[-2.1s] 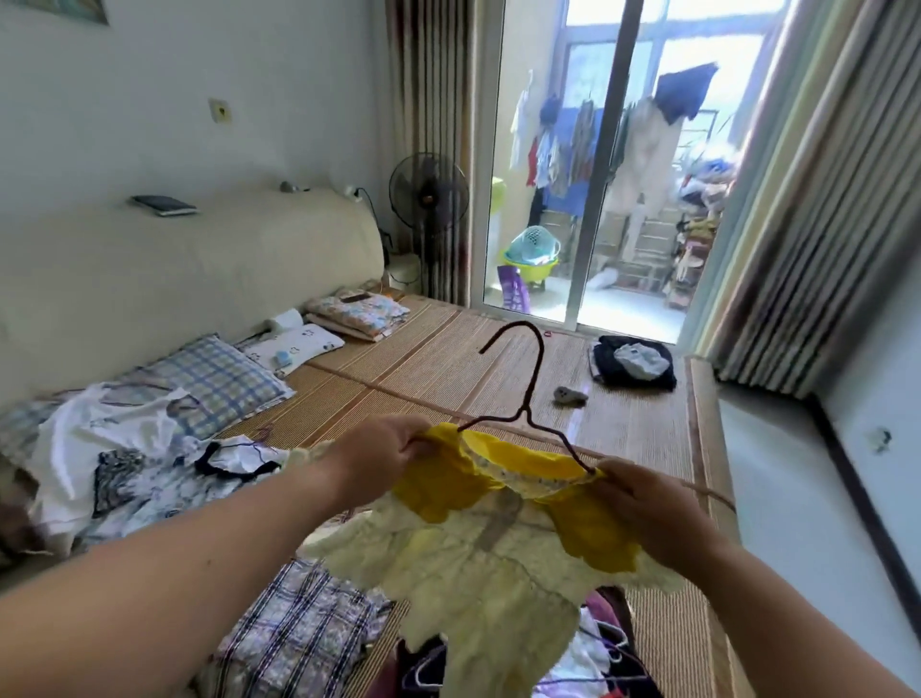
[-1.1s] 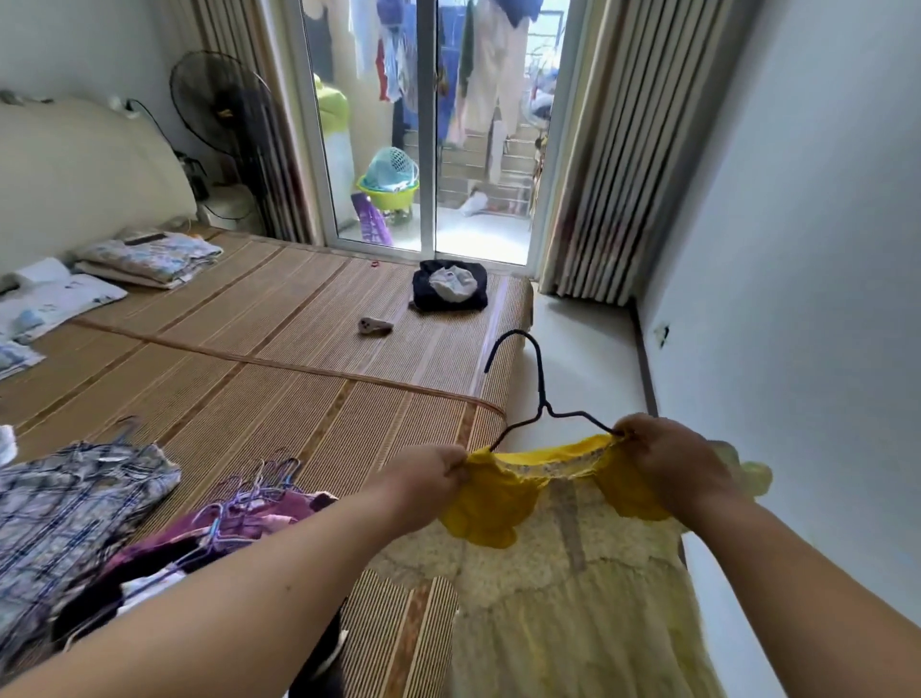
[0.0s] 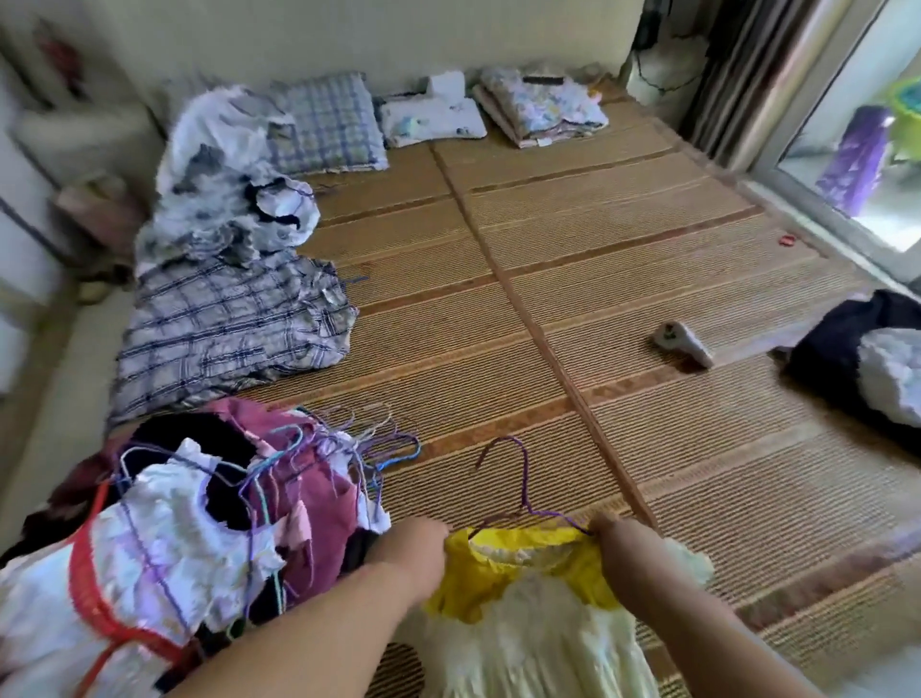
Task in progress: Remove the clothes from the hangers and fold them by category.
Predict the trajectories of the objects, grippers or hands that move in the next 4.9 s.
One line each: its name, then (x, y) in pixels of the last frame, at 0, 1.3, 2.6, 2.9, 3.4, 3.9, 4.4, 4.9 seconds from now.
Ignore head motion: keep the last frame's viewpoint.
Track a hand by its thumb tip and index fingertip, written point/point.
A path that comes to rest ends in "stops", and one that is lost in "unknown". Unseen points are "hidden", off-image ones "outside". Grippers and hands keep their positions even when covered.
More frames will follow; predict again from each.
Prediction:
pale green dress with yellow collar on hanger: (532, 633) (575, 590) stops
white camisole with red trim on hanger: (72, 633) (72, 633) (72, 633) (72, 633) (89, 617) outside outside outside
left hand: (442, 542)/(436, 550) outside outside (13, 486)/(81, 448) (127, 498)/(184, 449) (56, 428)/(86, 429) outside outside
right hand: (607, 530)/(597, 534) outside outside/(77, 554) (90, 577)/(161, 539) (224, 561)/(271, 559) (126, 536)/(100, 527) outside outside

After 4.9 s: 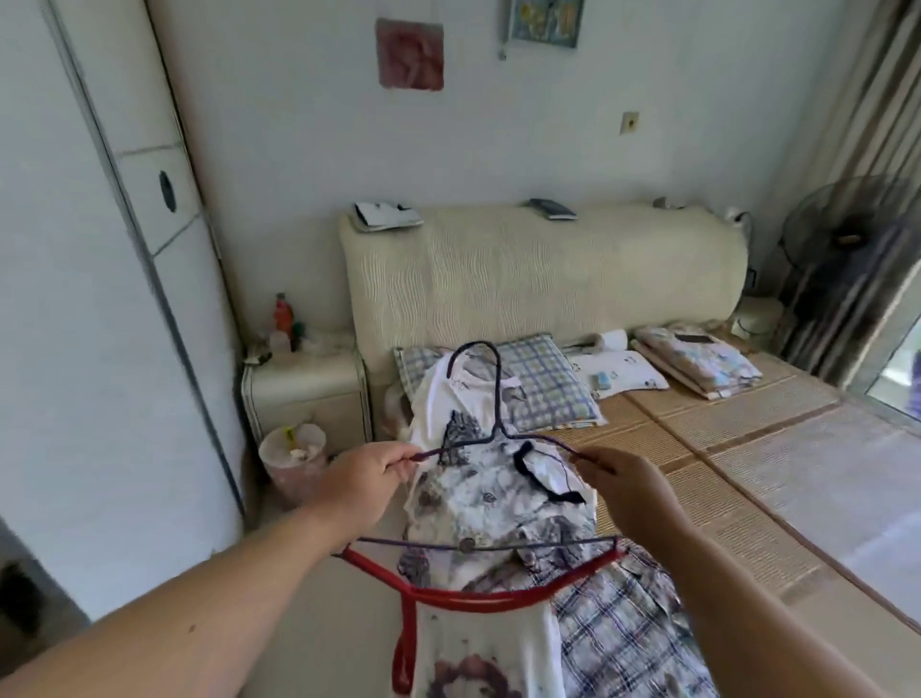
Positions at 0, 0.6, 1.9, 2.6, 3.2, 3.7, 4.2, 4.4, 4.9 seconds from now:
white camisole with red trim on hanger: (482, 648) (424, 390) (459, 367) (458, 329) hidden hidden hidden hidden hidden
left hand: (409, 461)/(429, 459) (405, 291)/(415, 292) (462, 342)/(467, 346) (503, 350)/(521, 345) (503, 521)/(545, 533) outside outside outside outside
right hand: (575, 463)/(567, 457) (496, 308)/(493, 310) (502, 360)/(505, 363) (512, 367)/(529, 356) (497, 578)/(550, 590) outside outside outside outside

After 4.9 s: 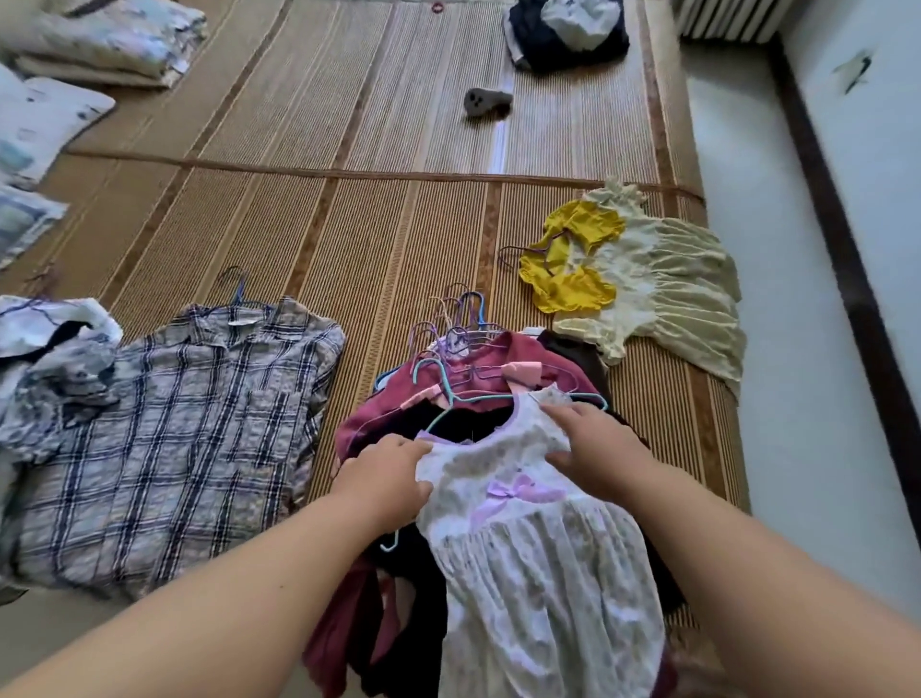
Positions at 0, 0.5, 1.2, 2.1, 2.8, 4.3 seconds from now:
white dress with purple bow on hanger: (532, 554) (525, 546) (681, 593) outside outside (635, 276)
left hand: (430, 478)/(429, 438) (424, 445)/(427, 437) (683, 352)/(698, 342) outside outside (592, 312)/(573, 310)
right hand: (545, 448)/(540, 397) (527, 414)/(519, 409) outside outside outside (594, 237)/(587, 237)

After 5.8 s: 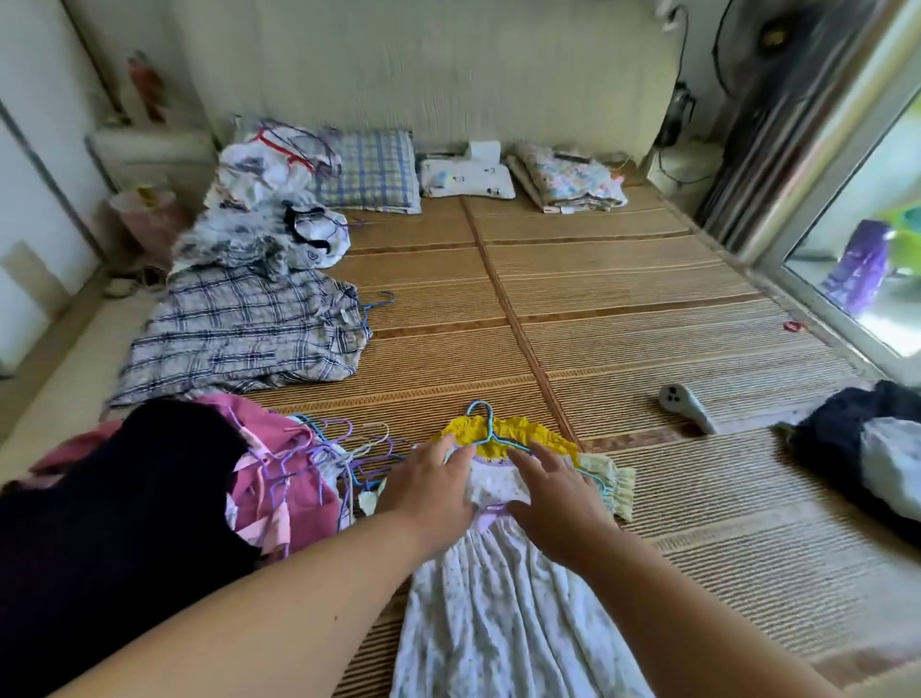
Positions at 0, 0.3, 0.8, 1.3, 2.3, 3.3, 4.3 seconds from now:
black T-shirt on hanger: (115, 525) (115, 525) (115, 525) (115, 525) (115, 525) (5, 518) outside
left hand: (475, 496)/(470, 433) (402, 635)/(404, 500) outside outside (78, 483)/(148, 454) (72, 354)/(86, 364) outside
right hand: (503, 498)/(507, 439) (435, 617)/(426, 498) outside outside (113, 563)/(190, 533) (49, 542)/(23, 513) outside

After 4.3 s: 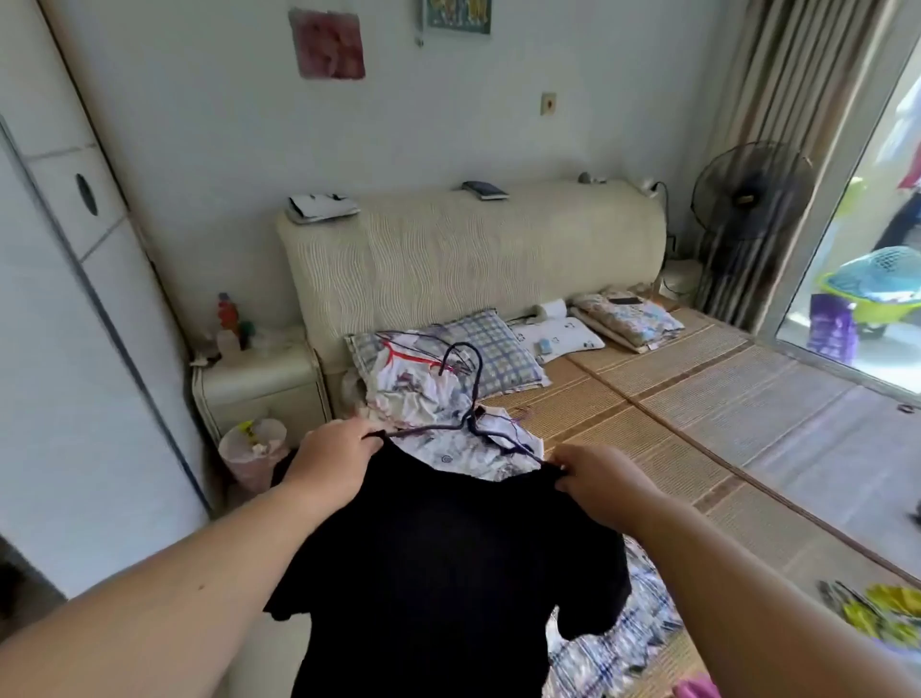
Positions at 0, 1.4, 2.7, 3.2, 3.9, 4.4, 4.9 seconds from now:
black T-shirt on hanger: (446, 576) (471, 472) (508, 472) stops
left hand: (374, 432)/(377, 431) (470, 375)/(471, 381) (540, 508)/(580, 504) outside outside outside outside
right hand: (558, 481)/(544, 466) (520, 411)/(519, 411) (548, 587)/(591, 590) outside outside outside outside

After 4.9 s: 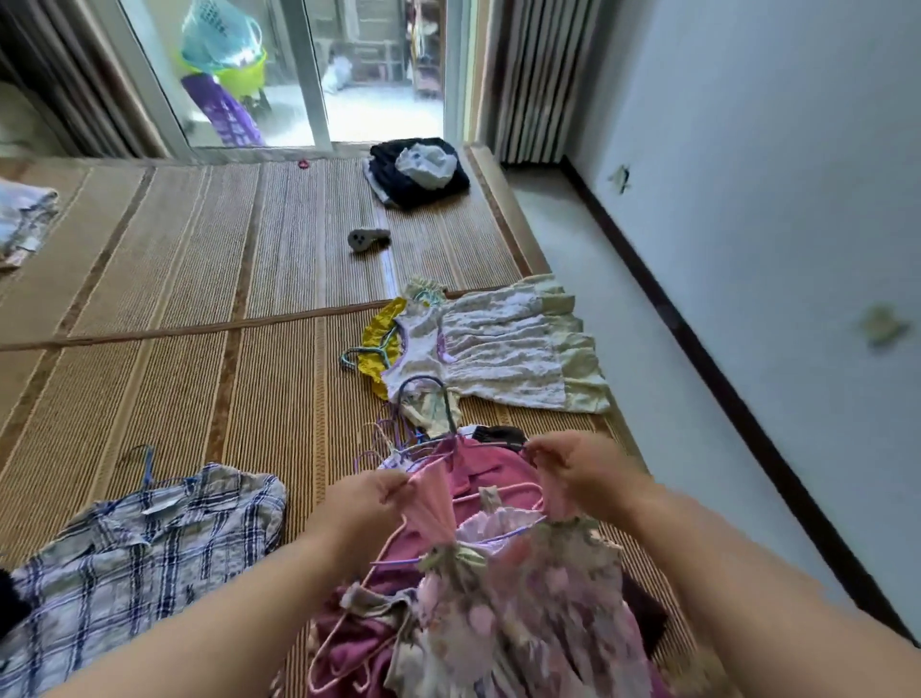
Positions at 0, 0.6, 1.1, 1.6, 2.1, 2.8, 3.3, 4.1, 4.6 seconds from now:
pink floral dress on hanger: (532, 612) (658, 680) outside outside outside (772, 209) (593, 251) (476, 345) (512, 314)
left hand: (414, 486)/(413, 516) (634, 350)/(614, 372) outside outside outside (754, 137)/(739, 150) (533, 213)/(528, 218) (414, 354)/(407, 361) (469, 295)/(426, 290)
right hand: (531, 450)/(518, 459) outside outside outside outside (745, 75)/(729, 88) (537, 155)/(527, 164) (405, 297)/(398, 303) (467, 270)/(432, 268)

